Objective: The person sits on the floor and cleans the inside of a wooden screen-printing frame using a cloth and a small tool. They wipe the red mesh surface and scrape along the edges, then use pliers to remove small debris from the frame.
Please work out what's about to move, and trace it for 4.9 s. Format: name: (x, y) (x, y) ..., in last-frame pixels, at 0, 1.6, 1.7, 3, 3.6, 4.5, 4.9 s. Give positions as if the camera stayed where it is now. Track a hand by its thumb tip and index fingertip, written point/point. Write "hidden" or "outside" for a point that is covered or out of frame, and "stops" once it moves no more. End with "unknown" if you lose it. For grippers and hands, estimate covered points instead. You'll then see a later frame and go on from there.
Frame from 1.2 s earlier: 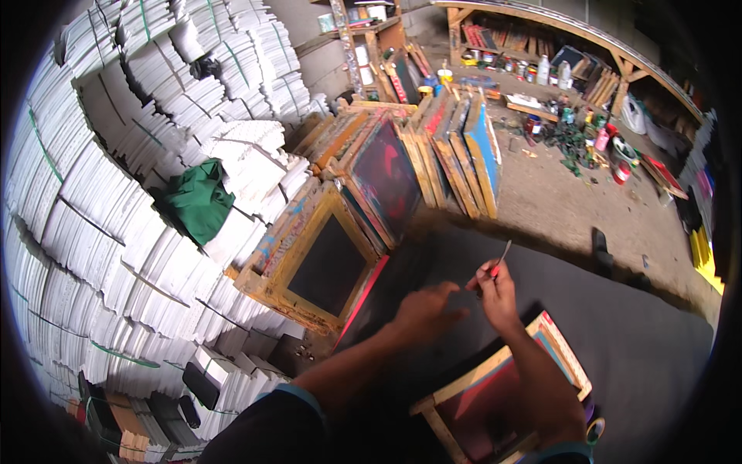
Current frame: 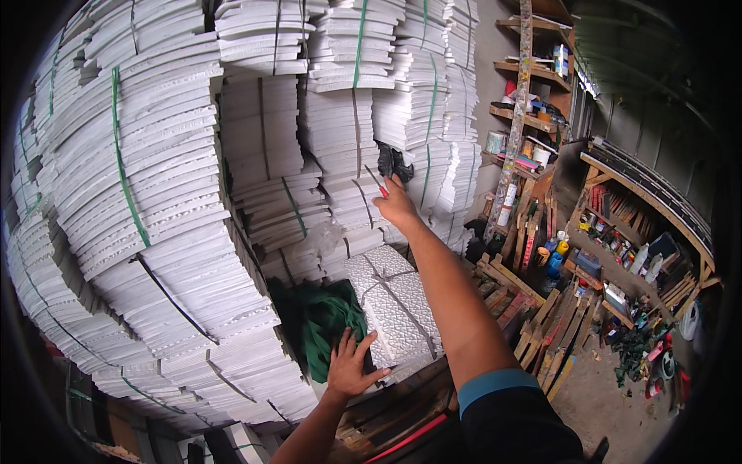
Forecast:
red-handled screwdriver: (379, 184) outside outside hidden hidden outside outside
crumpled black plastic bag: (394, 164) outside outside hidden hidden outside outside
left hand: (391, 372)/(374, 333) (419, 420)/(416, 408) (435, 441)/(436, 433) outside outside outside outside
right hand: (375, 199)/(384, 176) outside outside unknown

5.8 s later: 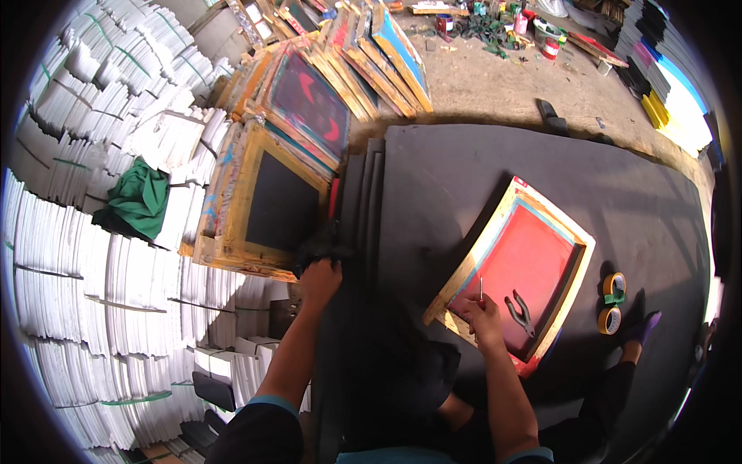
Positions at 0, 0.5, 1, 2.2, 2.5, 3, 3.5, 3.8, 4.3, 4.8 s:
red-handled screwdriver: (481, 295) (498, 301) (505, 315) (547, 345) (544, 344) (536, 341) (548, 338) (541, 345) (533, 346) (539, 332)
crumpled black plastic bag: (323, 249) (314, 235) (306, 242) (313, 264) stops
blue utility knife: hidden hidden hidden (553, 340) (552, 339) (568, 352) stops
left hand: (336, 265)/(329, 267) (332, 247)/(328, 230) (326, 244)/(308, 222) (445, 302)/(428, 281) (436, 298)/(421, 283) (428, 285)/(422, 267) (491, 334)/(491, 315) (513, 368)/(508, 349) (495, 330)/(490, 312) (440, 291)/(423, 276)
right hand: (466, 300)/(466, 299) (482, 304)/(482, 303) (489, 321)/(490, 316) (541, 349)/(552, 348) (537, 348)/(546, 350) (529, 339)/(534, 337) (542, 351)/(550, 342) (539, 352)/(545, 340) (519, 356)/(532, 350) (521, 347)/(536, 341)

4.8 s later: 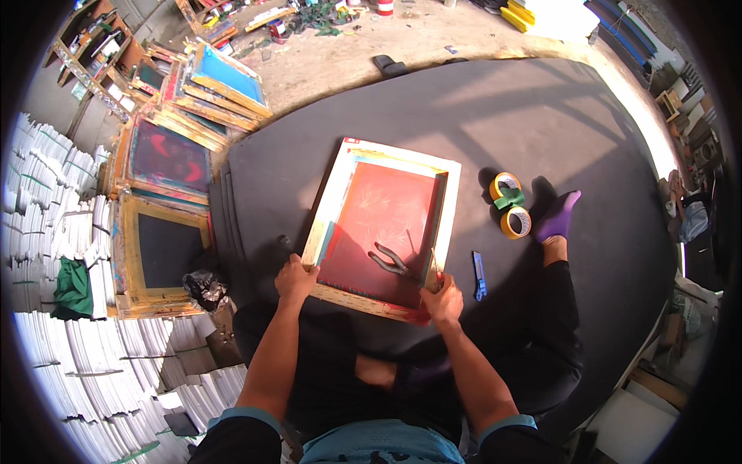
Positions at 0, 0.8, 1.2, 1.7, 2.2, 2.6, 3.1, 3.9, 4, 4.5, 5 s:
red-handled screwdriver: (437, 267) (453, 273) (379, 282) (349, 282) (345, 278) (348, 275) stops
wooden screen frame with red mesh: (384, 229) (391, 228) (404, 222) stops
left hand: (317, 268)/(297, 261) (324, 273)/(307, 267) (343, 271)/(328, 265) (346, 293)/(331, 289) stops
right hand: (423, 289)/(440, 277) (448, 286)/(455, 276) (388, 298)/(389, 280) (361, 295)/(355, 281) (365, 291)/(357, 280) (365, 288)/(359, 275) (365, 290)/(367, 279) (360, 289)/(360, 277) (359, 290)/(359, 279) (361, 289)/(358, 278) (359, 283)/(356, 274)

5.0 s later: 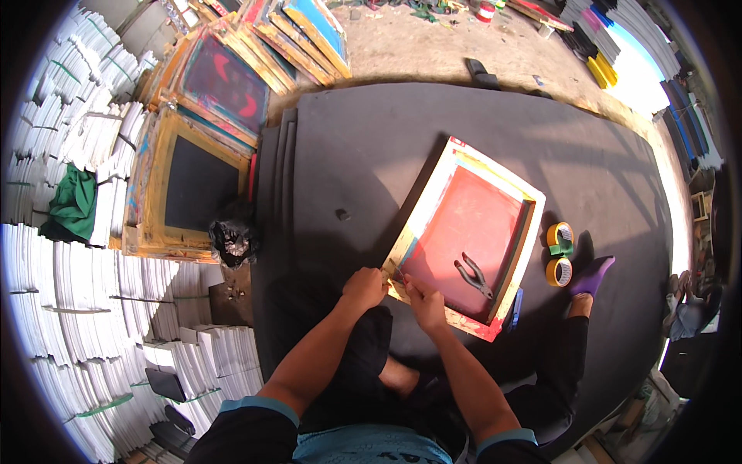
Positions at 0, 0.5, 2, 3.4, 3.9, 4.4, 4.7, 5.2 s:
red-handled screwdriver: (402, 275) (403, 275) (402, 274) (408, 263) stops
left hand: (387, 289)/(375, 284) (387, 288)/(374, 283) (388, 287)/(372, 281) (398, 280)/(381, 273) stops
right hand: (408, 284)/(406, 274) (411, 287)/(410, 276) (409, 277)/(406, 268) (412, 272)/(411, 262) (413, 273)/(413, 262) (414, 270)/(411, 260) (417, 272)/(415, 260) (418, 263)/(417, 257)

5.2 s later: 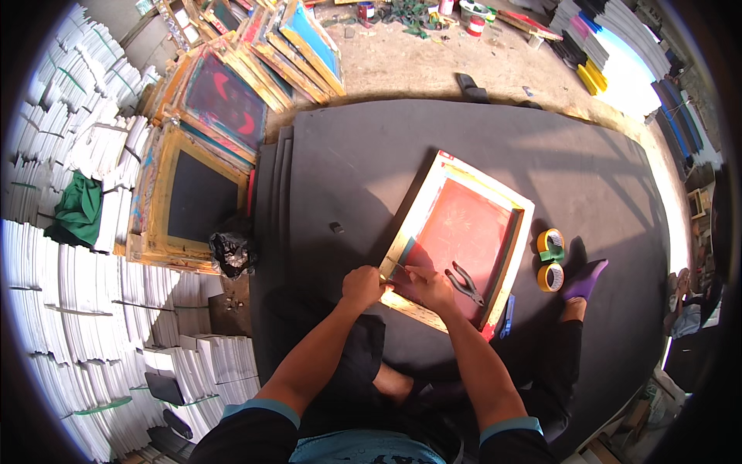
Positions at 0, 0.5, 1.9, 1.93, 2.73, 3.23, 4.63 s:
red-handled screwdriver: (403, 268) (400, 267) (395, 291) (395, 290) stops
left hand: (391, 288)/(376, 282) (392, 288)/(374, 281) (388, 307)/(368, 284) stops
right hand: (411, 273)/(410, 267) (410, 277)/(408, 268) (407, 307)/(405, 295) (407, 307)/(406, 296) (408, 302)/(407, 289) (406, 303)/(405, 292) (409, 292)/(406, 282)

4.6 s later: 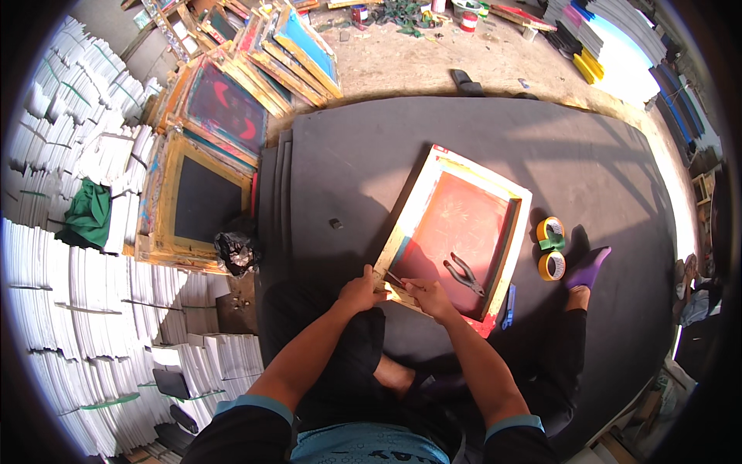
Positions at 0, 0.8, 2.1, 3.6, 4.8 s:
right hand: (408, 285)/(405, 276) (406, 295)/(405, 283) (403, 300)/(402, 289) (399, 302)/(400, 293) (403, 291)/(401, 284)

